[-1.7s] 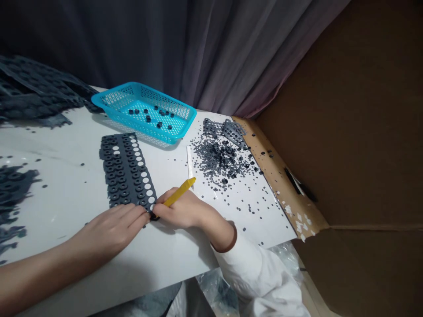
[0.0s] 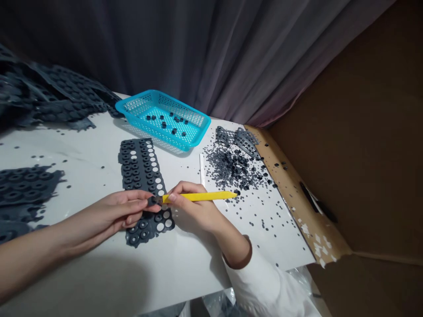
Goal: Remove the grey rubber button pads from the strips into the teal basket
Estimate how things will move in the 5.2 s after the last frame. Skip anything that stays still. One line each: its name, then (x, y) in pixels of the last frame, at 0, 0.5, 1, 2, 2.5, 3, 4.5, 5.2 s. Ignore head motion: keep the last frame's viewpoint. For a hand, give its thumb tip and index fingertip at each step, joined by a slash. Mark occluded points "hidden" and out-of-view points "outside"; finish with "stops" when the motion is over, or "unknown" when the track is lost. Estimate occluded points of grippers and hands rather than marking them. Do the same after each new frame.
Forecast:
yellow craft knife: (198, 197) (198, 204) (191, 216) (203, 186) (191, 193) (189, 200) (190, 199) (201, 197)
left hand: (148, 196)/(153, 199) (153, 199)/(154, 198) (152, 202)/(147, 194) (155, 216)/(160, 211) (154, 219)/(158, 215) (151, 218)/(157, 225) (145, 188)/(147, 194) (149, 190)/(143, 205)
right hand: (166, 196)/(172, 203) (166, 198)/(170, 200) (158, 204)/(161, 202) (182, 181)/(182, 191) (170, 201)/(178, 203) (172, 204)/(179, 209) (171, 200)/(177, 205) (174, 187)/(171, 189)

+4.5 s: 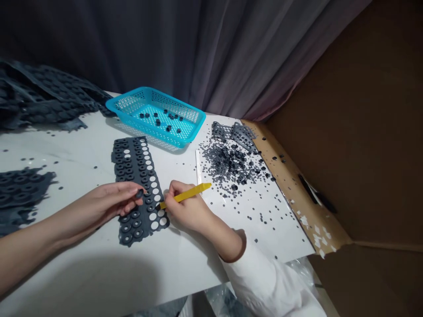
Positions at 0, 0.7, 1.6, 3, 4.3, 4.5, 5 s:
yellow craft knife: (185, 195) (195, 193) (231, 173) (181, 226) stops
grey rubber button strip: (138, 187) (138, 187) (131, 195) (130, 198) stops
left hand: (138, 186)/(142, 193) (142, 188)/(138, 204) (131, 247)/(126, 260) (127, 226)/(137, 235) (130, 227)/(137, 238) (121, 231)/(141, 233) (130, 215)/(133, 227)
right hand: (165, 197)/(172, 202) (167, 184)/(164, 186) (222, 157)/(228, 159) (152, 227)/(153, 237) (152, 224)/(152, 234) stops

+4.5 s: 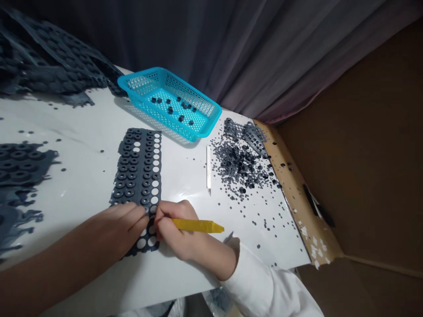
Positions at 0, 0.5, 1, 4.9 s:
yellow craft knife: (190, 225) (188, 226) (192, 216) (195, 206)
left hand: (129, 226)/(147, 227) (137, 208)/(139, 220) unknown
right hand: (161, 220)/(162, 232) (158, 219)/(162, 231) (164, 215)/(160, 221) (167, 203)/(162, 210)

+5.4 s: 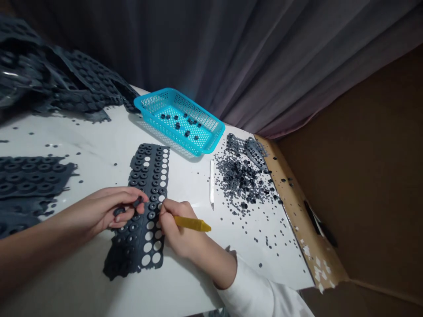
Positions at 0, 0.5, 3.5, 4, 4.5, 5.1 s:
yellow craft knife: (187, 222) (191, 222) (191, 221) (189, 220) (199, 208) (194, 209)
left hand: (140, 195)/(144, 199) (148, 217)/(153, 222) (149, 208)/(152, 218) (152, 201)/(153, 210) (143, 186)/(144, 190) (130, 184)/(142, 186)
right hand: (164, 214)/(167, 224) (166, 216)/(166, 225) (166, 212)/(164, 219) (166, 209)/(165, 216) (172, 206)/(169, 209) (170, 206)/(171, 202)

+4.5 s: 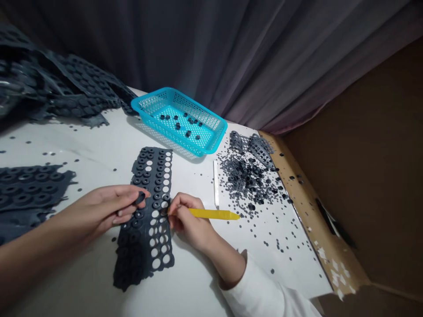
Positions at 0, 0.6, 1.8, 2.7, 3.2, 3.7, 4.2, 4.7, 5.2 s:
yellow craft knife: (204, 214) (199, 215) (192, 212) (197, 204) (194, 207) (192, 208) (192, 207) (194, 204) (194, 204)
left hand: (143, 193)/(145, 196) (131, 190)/(143, 192) (147, 201)/(151, 213) (153, 183)/(153, 183) (149, 177)/(149, 185) (175, 148)/(172, 155) (181, 113)/(177, 115) (154, 196)/(157, 201) (156, 192)/(158, 201)
right hand: (175, 212)/(172, 215) (173, 212)/(174, 207) (168, 209)/(173, 210) (174, 201)/(178, 203) (171, 202)/(174, 204) stops

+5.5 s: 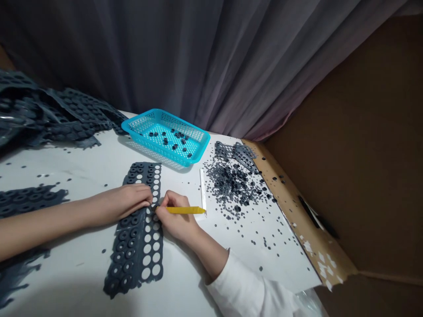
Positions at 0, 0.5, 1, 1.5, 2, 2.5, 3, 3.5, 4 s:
yellow craft knife: (180, 210) (187, 205) (181, 202) (178, 207) (178, 205) (180, 200) stops
left hand: (150, 199)/(148, 207) (149, 186)/(151, 186) (143, 187)/(147, 185) (146, 196)/(149, 204) (149, 160)/(149, 163) (147, 192)/(154, 193) (148, 188)/(149, 196) (151, 188)/(149, 194) (148, 191)/(149, 197)
right hand: (158, 209)/(164, 211) (165, 205)/(167, 204) (161, 202)/(163, 202) (158, 203)/(162, 206) (157, 203)/(160, 206) (159, 197)/(161, 198) stops

